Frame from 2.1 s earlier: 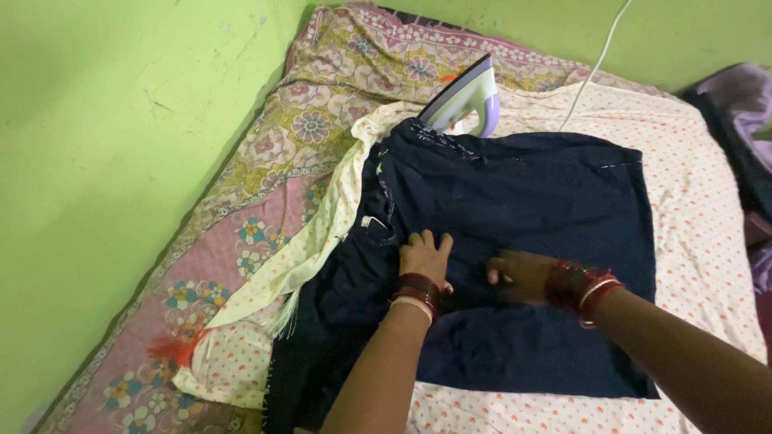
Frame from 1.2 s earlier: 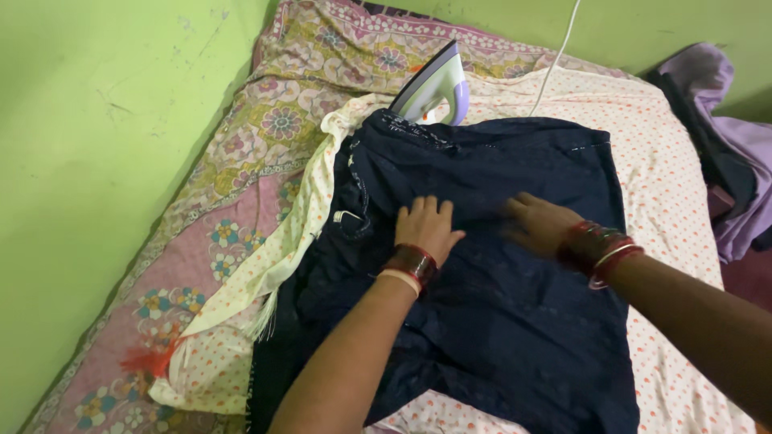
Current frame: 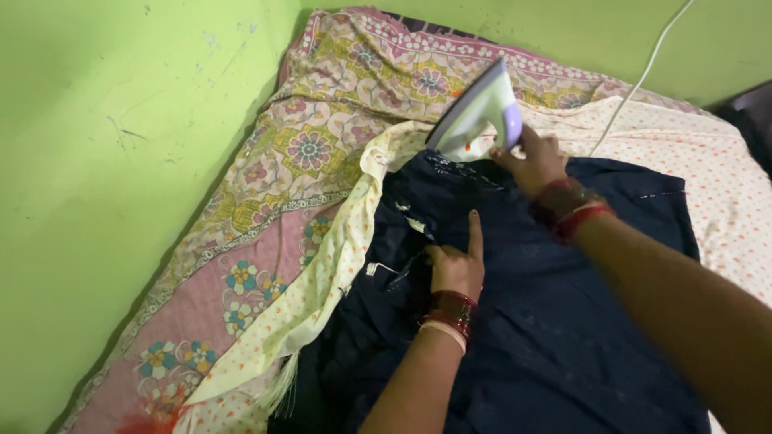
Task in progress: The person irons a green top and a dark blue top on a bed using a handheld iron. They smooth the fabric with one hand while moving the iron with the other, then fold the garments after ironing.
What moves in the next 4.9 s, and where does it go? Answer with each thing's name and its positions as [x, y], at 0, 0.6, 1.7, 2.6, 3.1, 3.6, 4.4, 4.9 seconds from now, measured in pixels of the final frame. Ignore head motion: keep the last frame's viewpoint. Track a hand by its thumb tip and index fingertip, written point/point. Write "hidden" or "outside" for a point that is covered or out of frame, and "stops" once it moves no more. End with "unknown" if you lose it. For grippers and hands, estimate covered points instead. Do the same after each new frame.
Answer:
dark blue top: [507, 301] [505, 333] stops
white and purple iron: [480, 116] [521, 21] [600, 229] [520, 330] [668, 330] [606, 358] [626, 355] [615, 377]
left hand: [469, 259]/[473, 210] [454, 245]/[461, 198] [465, 270]/[474, 238] [423, 307]/[437, 265] [461, 373]/[434, 276] [454, 395]/[455, 327] [495, 333]/[488, 289] [466, 354]/[472, 318]
right hand: [493, 154]/[509, 142] [559, 21]/[575, 14] [599, 232]/[591, 202] [496, 333]/[514, 326] [675, 294]/[690, 309] [589, 331]/[615, 345] [626, 394]/[630, 343] [599, 374]/[606, 343]

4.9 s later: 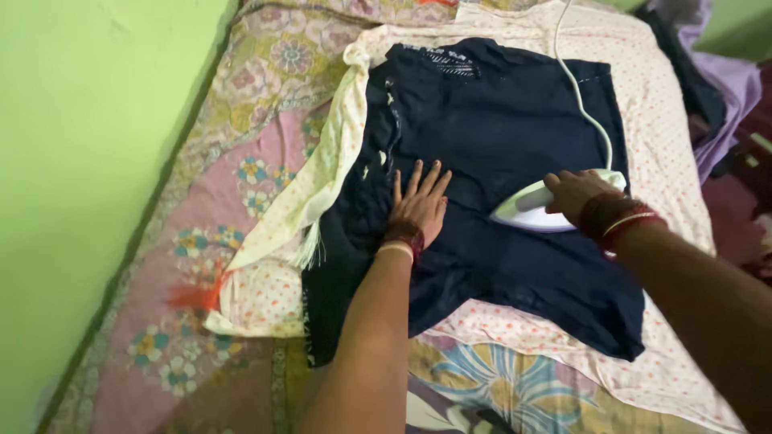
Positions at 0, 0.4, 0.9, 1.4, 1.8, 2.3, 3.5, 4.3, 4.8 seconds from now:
white and purple iron: [552, 203] [541, 209] [540, 208] [558, 212] [572, 237] [572, 237] [519, 202] [543, 242] [634, 178]
left hand: [444, 202]/[447, 175] [437, 202]/[439, 173] [447, 205]/[442, 169] [441, 270]/[454, 223] [428, 243]/[429, 247] [471, 202]/[456, 180] [427, 180]/[426, 154] [437, 173]/[447, 150] [517, 191]/[518, 163]
right hand: [541, 211]/[545, 189] [535, 224]/[537, 198] [529, 217]/[524, 201] [532, 199]/[546, 193] [547, 217]/[574, 226] [547, 222]/[571, 226] [492, 175]/[519, 178] [521, 235]/[534, 226] [625, 150]/[631, 152]

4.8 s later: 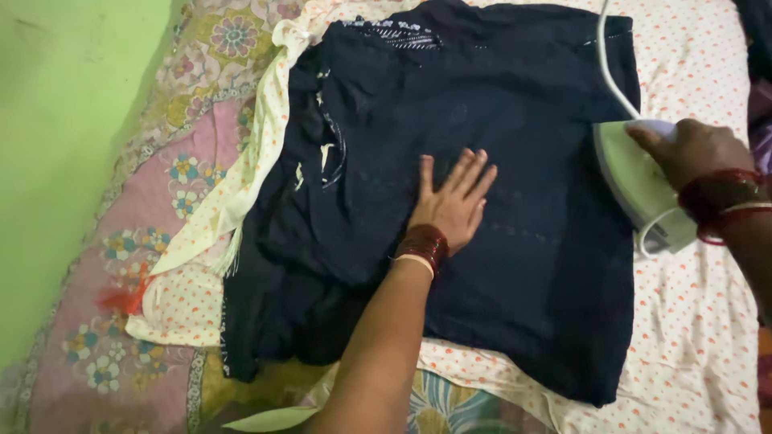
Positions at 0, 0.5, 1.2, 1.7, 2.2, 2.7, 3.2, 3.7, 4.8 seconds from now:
white and purple iron: [645, 178] [595, 280] [476, 329] [576, 369] [473, 327] [555, 308] [527, 100] [507, 244] [632, 305]
left hand: [482, 201]/[486, 165] [477, 205]/[483, 170] [383, 231]/[382, 201] [395, 238]/[382, 205] [381, 233]/[384, 207] [407, 186]/[398, 183] [422, 166]/[408, 133] [408, 160]/[400, 133] [489, 196]/[482, 153]
right hand: [632, 143]/[646, 143] [568, 253]/[597, 250] [436, 293]/[473, 284] [560, 330]/[592, 315] [444, 289]/[485, 281] [530, 263]/[569, 261] [504, 58]/[542, 76] [470, 243]/[501, 224] [606, 267]/[634, 263]

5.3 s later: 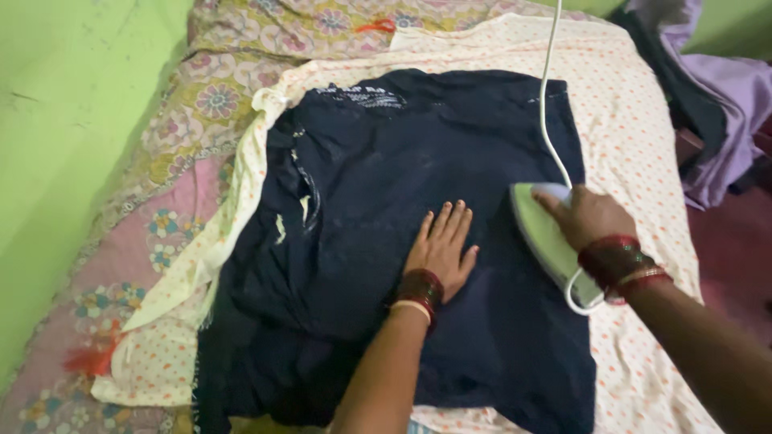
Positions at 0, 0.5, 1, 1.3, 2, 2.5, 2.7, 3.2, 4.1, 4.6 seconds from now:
dark blue top: [404, 247] [404, 247] [404, 247] [404, 247] [404, 247] [404, 247] [404, 247] [408, 255] [408, 252] [439, 283]
white and purple iron: [555, 239] [515, 140] outside outside [455, 15] stops
left hand: [476, 249]/[467, 210] [425, 157]/[393, 103] [405, 98]/[369, 62] [405, 104]/[375, 74] [397, 171]/[381, 136] [386, 282]/[371, 242] [361, 284]/[345, 248] [337, 246]/[330, 229] [418, 333]/[409, 272] [424, 227]/[420, 217]
right hand: [536, 195]/[572, 208] [506, 109]/[539, 123] outside [497, 30]/[507, 20] [461, 60]/[499, 38] [420, 314]/[420, 262] [424, 318]/[424, 269] [432, 317]/[429, 270] [458, 324]/[459, 296] [587, 373]/[587, 282]

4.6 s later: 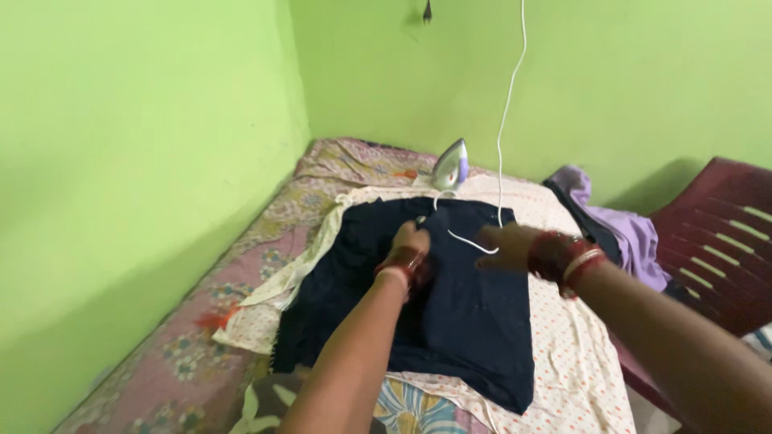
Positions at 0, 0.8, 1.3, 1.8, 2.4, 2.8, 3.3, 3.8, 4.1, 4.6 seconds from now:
dark blue top: [428, 289] [413, 284] [407, 300] [409, 300] [414, 297] [415, 298] [424, 301] [427, 299] [441, 300] [431, 292]
cream dotted cloth with tassels: [567, 313] [567, 313] [567, 313] [567, 313] [567, 313] [567, 313] [567, 313] [567, 313] [567, 313] [305, 302]
left hand: [421, 232]/[420, 235] [454, 212]/[460, 213] [408, 266]/[407, 247] [371, 321]/[366, 301] [389, 292]/[389, 254] [404, 288]/[400, 247] [412, 290]/[409, 251] [400, 308]/[403, 281] [384, 319]/[387, 300] [333, 270]/[327, 263]
right hand: [478, 266]/[482, 242] [498, 235]/[493, 216] [488, 253]/[481, 245] [443, 259]/[458, 236] [417, 271]/[441, 241] [432, 275]/[459, 244] [484, 279]/[530, 240] [419, 349]/[423, 317] [501, 328]/[513, 308] [333, 250]/[338, 237]

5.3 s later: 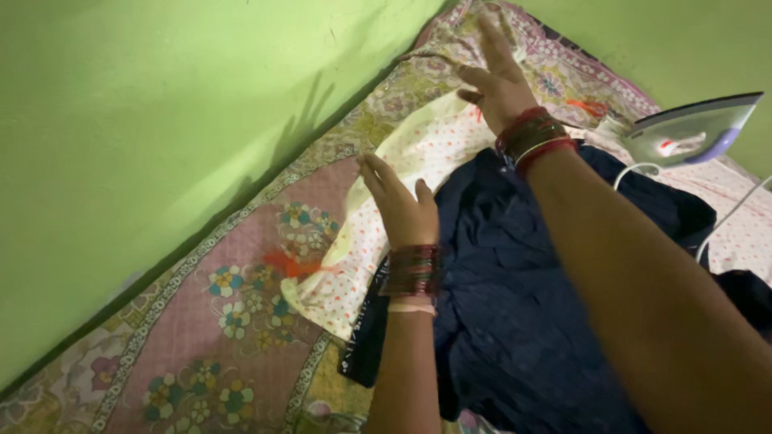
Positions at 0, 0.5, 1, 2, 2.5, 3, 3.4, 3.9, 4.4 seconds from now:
dark blue top: [543, 295] [543, 288] [558, 293] [568, 253] [727, 153] [550, 197] [521, 234] [540, 249] [758, 137]
cream dotted cloth with tassels: [404, 175] [377, 245] stops
left hand: [421, 186]/[374, 158] [492, 285]/[486, 280] [489, 415]/[504, 380] [470, 282]/[458, 278] outside [433, 212]/[447, 199] [396, 258]/[395, 261] [404, 280]/[402, 272] [555, 137]/[544, 115]
right hand: [472, 76]/[488, 31] [513, 337]/[532, 301] outside/[536, 390] [650, 381]/[655, 370] outside [713, 371]/[703, 330] [613, 407]/[587, 382] outside/[624, 416] outside

